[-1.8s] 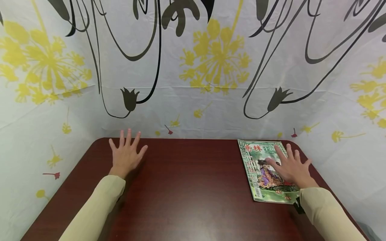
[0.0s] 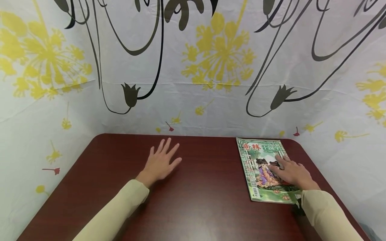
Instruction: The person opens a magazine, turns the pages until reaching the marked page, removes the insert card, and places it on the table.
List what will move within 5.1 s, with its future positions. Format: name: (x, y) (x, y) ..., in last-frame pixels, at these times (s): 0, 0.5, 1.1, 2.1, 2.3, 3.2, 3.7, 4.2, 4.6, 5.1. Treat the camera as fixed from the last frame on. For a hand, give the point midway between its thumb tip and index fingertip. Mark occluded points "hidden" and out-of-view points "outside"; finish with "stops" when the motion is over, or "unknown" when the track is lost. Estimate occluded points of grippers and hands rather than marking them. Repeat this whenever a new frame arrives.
green illustrated magazine: (267, 169) (260, 171) (249, 169) (234, 168) (230, 168) (221, 166) (212, 166) (208, 166) stops
right hand: (276, 162) (269, 163) (259, 163) (244, 161) (240, 160) (234, 163) (231, 176) (232, 182) stops

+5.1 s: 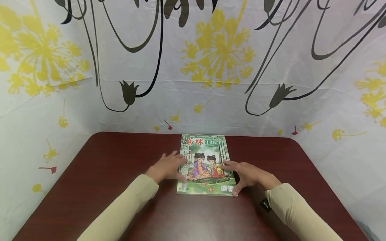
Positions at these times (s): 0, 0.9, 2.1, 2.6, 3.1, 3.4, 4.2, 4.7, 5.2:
green illustrated magazine: (205, 163) (206, 163) (206, 163) (206, 163) (205, 163) (205, 164) (204, 164) (201, 163) (192, 161)
left hand: (191, 170) (210, 188) (209, 183) (214, 172) (213, 171) (211, 170) (201, 158) (195, 165) (195, 168)
right hand: (229, 179) (229, 179) (241, 163) (237, 169) (230, 180) stops

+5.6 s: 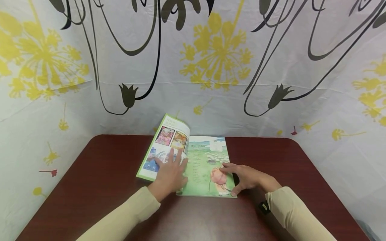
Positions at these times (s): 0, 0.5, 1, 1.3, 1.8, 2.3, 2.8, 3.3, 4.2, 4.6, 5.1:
left hand: (191, 168) (187, 168) (185, 169) (185, 169) (191, 170) (205, 178) (207, 181) (205, 178) (203, 167) (204, 166) (200, 171)
right hand: (229, 182) (229, 182) (229, 182) (229, 182) (229, 182) (227, 180) (225, 178) (225, 174) (236, 171) (230, 177) (229, 181)

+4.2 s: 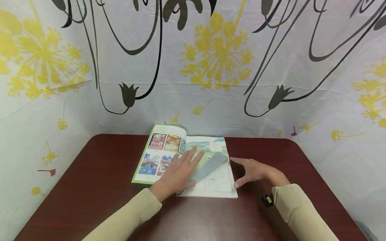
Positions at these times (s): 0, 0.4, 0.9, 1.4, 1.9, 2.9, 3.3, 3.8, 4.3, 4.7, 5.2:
left hand: (203, 167) (204, 166) (200, 171) (196, 175) (195, 174) (190, 175) (189, 174) (188, 171) (187, 170) (187, 170) (196, 171)
right hand: (236, 171) (230, 177) (229, 181) stops

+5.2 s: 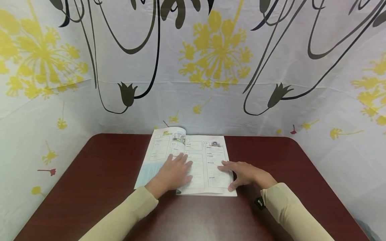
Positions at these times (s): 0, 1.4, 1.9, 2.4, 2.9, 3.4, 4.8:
left hand: (195, 169) (203, 177) (201, 174) (203, 169) (205, 171) (203, 172) (192, 175)
right hand: (228, 179) (224, 176) (229, 169) (234, 167) (231, 168) (227, 175) (226, 180)

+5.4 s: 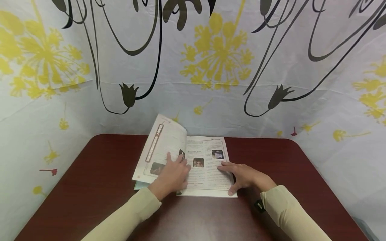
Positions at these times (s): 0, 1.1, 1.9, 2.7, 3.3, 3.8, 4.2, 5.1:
left hand: (189, 174) (191, 166) (204, 173) (205, 178) (206, 180) (206, 173) (208, 169) (197, 175)

